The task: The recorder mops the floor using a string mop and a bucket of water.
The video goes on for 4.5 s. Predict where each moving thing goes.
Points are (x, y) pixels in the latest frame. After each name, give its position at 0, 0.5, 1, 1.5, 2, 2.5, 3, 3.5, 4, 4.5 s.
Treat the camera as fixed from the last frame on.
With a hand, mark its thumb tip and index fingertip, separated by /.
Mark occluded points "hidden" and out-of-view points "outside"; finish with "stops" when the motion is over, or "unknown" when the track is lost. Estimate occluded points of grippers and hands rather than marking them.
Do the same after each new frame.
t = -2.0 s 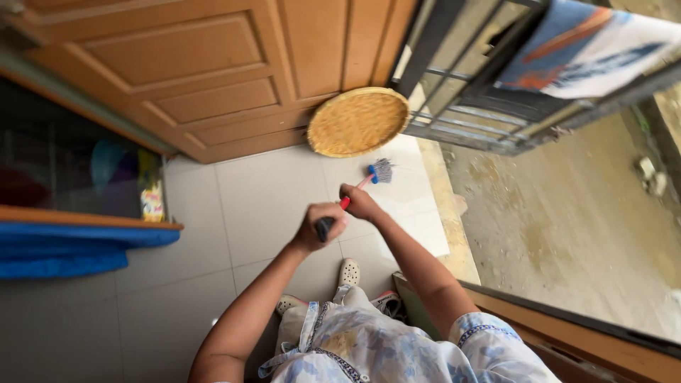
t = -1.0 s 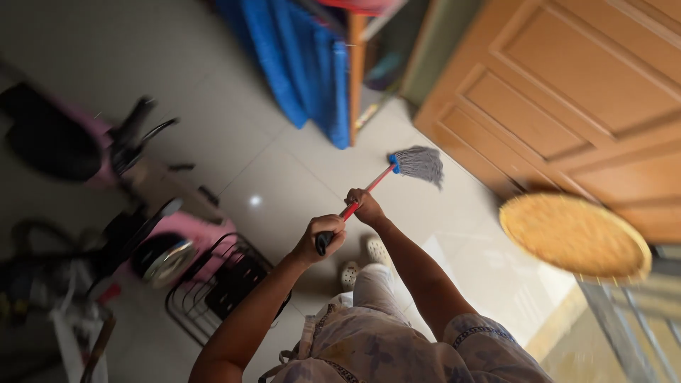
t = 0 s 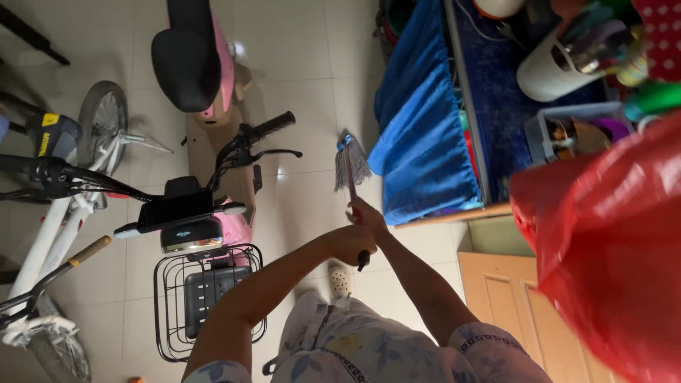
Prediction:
red-handled string mop: (350, 179) (354, 121) (341, 42) (338, 2) outside outside outside outside outside outside
left hand: (365, 263)/(357, 259) (378, 183)/(379, 184) (373, 93)/(375, 90) (363, 54)/(364, 53) outside outside outside outside outside outside
right hand: (349, 210)/(348, 209) (357, 151)/(357, 143) (348, 60)/(348, 53) (345, 36)/(346, 30) outside outside outside outside outside outside

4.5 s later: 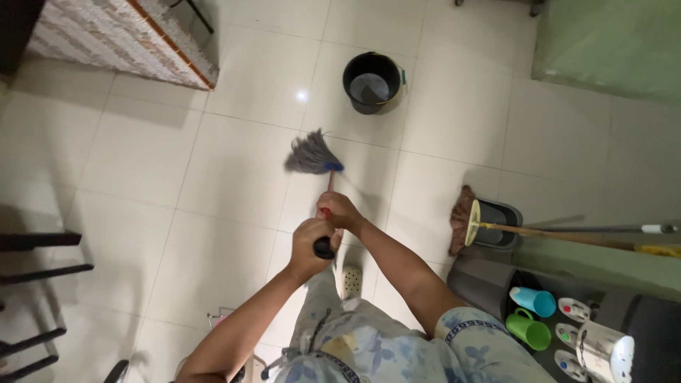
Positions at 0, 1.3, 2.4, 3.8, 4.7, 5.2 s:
red-handled string mop: (330, 186) (261, 58) outside outside outside outside
left hand: (341, 231)/(331, 239) (275, 92)/(268, 92) outside outside outside outside
right hand: (314, 212)/(327, 215) (259, 96)/(266, 100) outside/(389, 11) outside (373, 9)/(385, 1) outside

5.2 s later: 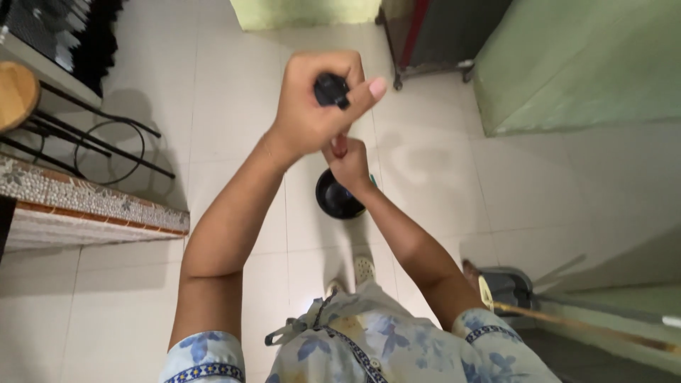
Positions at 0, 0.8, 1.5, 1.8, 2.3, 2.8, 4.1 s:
red-handled string mop: (339, 146) (363, 143) (357, 110) (365, 147) (347, 106) (346, 121) (343, 122)
left hand: (378, 83)/(342, 105) (389, 123)/(374, 133) (418, 11)/(388, 32) (395, 127)/(376, 132) outside/(371, 6) (377, 27)/(361, 28) (379, 44)/(357, 67)
right hand: (322, 142)/(339, 157) (345, 157)/(346, 145) (337, 116)/(349, 123) (343, 157)/(338, 150) (330, 106)/(335, 100) (335, 128)/(342, 122) (328, 127)/(335, 135)

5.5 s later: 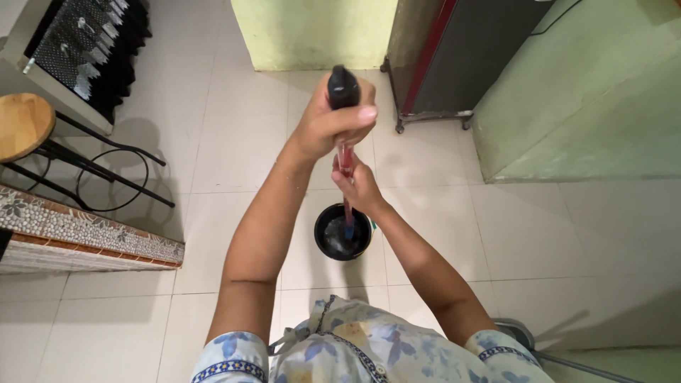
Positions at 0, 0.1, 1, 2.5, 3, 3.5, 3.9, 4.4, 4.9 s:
red-handled string mop: (345, 166) (345, 173) (356, 167) (351, 212) (362, 165) (353, 199) (362, 170) (362, 186) (361, 167)
left hand: (375, 108)/(348, 123) (368, 123)/(348, 134) (404, 91)/(380, 110) (376, 173)/(365, 178) (406, 92)/(399, 98) (377, 159)/(369, 168) (392, 112)/(380, 124) (385, 157)/(372, 161) (337, 144)/(342, 135)
right hand: (332, 173)/(335, 168) (334, 176)/(336, 174) (336, 159)/(347, 168) (346, 202)/(345, 194) (358, 141)/(363, 127) (349, 194)/(348, 182) (355, 162)/(354, 152) (351, 179)/(352, 175) (353, 148)/(356, 157)

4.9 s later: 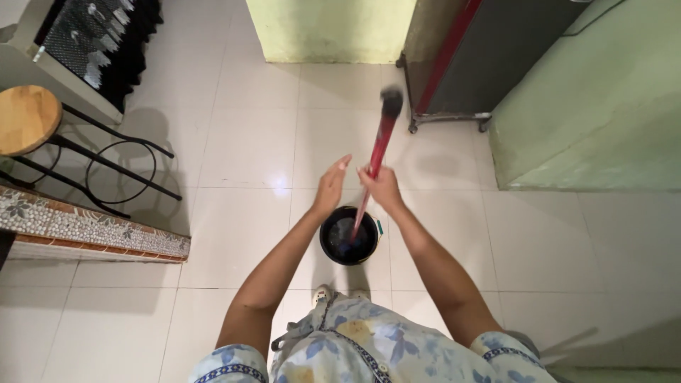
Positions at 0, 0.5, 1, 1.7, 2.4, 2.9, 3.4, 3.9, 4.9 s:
red-handled string mop: (367, 189) (378, 148) (385, 135) (356, 144) (332, 137) (314, 129) (302, 121) (290, 116) (287, 128)
left hand: (343, 165)/(349, 155) (372, 200)/(370, 183) (382, 188)/(378, 188) (369, 156)/(365, 159) (336, 103)/(336, 109) (303, 76)/(303, 89) (279, 63)/(280, 75) (262, 55)/(260, 69) (288, 112)/(273, 102)
right hand: (359, 169)/(363, 179) (377, 46)/(384, 59) outside/(420, 11) (400, 157)/(405, 135) (353, 233)/(386, 204) (343, 230)/(381, 197) (341, 228)/(381, 194) (345, 216)/(372, 190) (355, 209)/(365, 188)

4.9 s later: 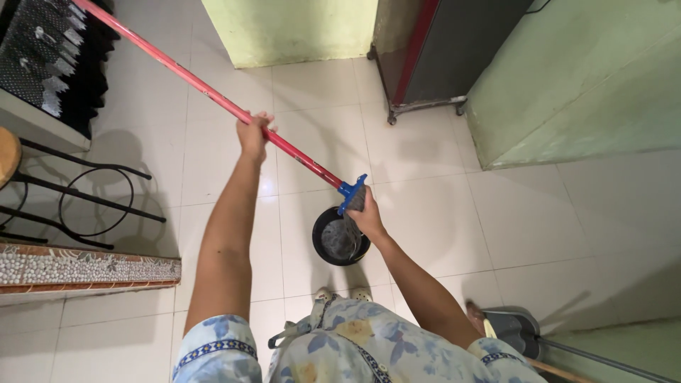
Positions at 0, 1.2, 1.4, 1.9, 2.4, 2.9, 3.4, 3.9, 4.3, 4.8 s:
red-handled string mop: (266, 134) (286, 172) (288, 175) (293, 182) (297, 182) (300, 179) (300, 180) (299, 178) (297, 176) (293, 176)
left hand: (265, 118)/(248, 109) (312, 167)/(318, 168) (316, 167)/(321, 169) (308, 166)/(320, 166) (294, 165)/(317, 162) (338, 191)/(333, 173) (330, 172)/(326, 154) (323, 165)/(334, 156) (317, 160)/(332, 162) (309, 159)/(323, 162)
right hand: (346, 208)/(353, 185) (328, 202)/(334, 178) (327, 199)/(333, 175) (323, 196)/(325, 171) (320, 185)/(322, 161) (321, 181)/(324, 158) (329, 170)/(326, 153) (314, 217)/(330, 153) (315, 206)/(331, 158) (318, 200)/(348, 153)

